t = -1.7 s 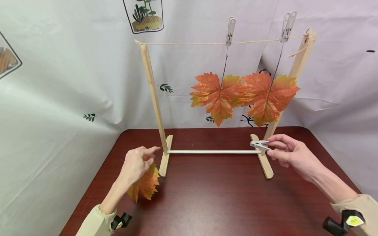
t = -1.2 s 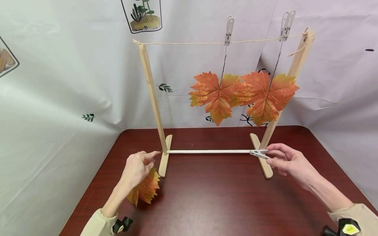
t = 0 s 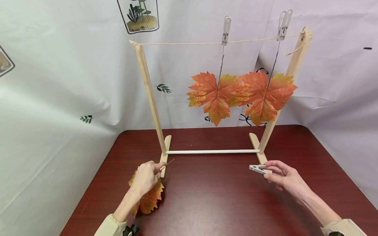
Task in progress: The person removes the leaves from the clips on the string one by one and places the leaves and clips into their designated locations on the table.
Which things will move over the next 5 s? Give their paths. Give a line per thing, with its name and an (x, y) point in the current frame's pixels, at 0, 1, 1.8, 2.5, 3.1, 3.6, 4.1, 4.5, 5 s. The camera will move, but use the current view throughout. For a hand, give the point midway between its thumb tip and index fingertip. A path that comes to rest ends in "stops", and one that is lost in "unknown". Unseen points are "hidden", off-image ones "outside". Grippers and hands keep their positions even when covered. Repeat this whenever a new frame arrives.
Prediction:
orange artificial maple leaf: (148, 195) (147, 192) (148, 191) (148, 191) (147, 193) (146, 194) (149, 204) stops
white plastic clothespin: (258, 169) (257, 175) (257, 180) (256, 181) (256, 181) (256, 182) stops
left hand: (158, 170) (163, 175) (165, 179) (166, 182) (164, 182) (165, 181) (166, 175) (170, 163) (182, 137)
right hand: (264, 173) (264, 179) (263, 184) (261, 185) (261, 185) (261, 185) (261, 185) (268, 175) (272, 140)

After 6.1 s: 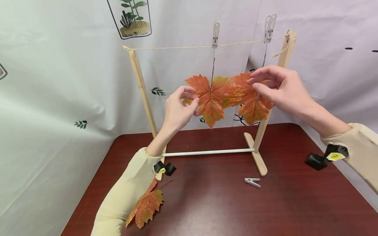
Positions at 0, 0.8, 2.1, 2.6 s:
left hand: (194, 95) (203, 77) (211, 69) (211, 69)
right hand: (251, 82) (242, 48) (221, 20) (215, 20)

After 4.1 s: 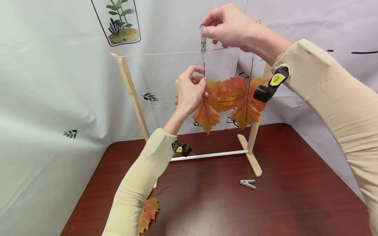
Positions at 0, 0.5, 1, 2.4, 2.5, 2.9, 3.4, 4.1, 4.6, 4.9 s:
orange artificial maple leaf: (207, 104) (205, 103) (205, 103) (201, 107) (200, 107) (198, 109) (192, 114) (183, 121) (178, 127) (176, 131)
white plastic clothespin: (203, 39) (203, 37) (204, 32) (209, 35) (210, 36) (208, 39) (208, 42) (212, 49) (216, 55) (217, 59)
left hand: (203, 73) (202, 72) (202, 72) (196, 76) (195, 77) (194, 78) (187, 83) (177, 92) (172, 97) (170, 101)
right hand: (200, 28) (200, 26) (202, 19) (209, 23) (210, 25) (216, 33) (218, 37) (222, 45) (225, 52) (227, 56)

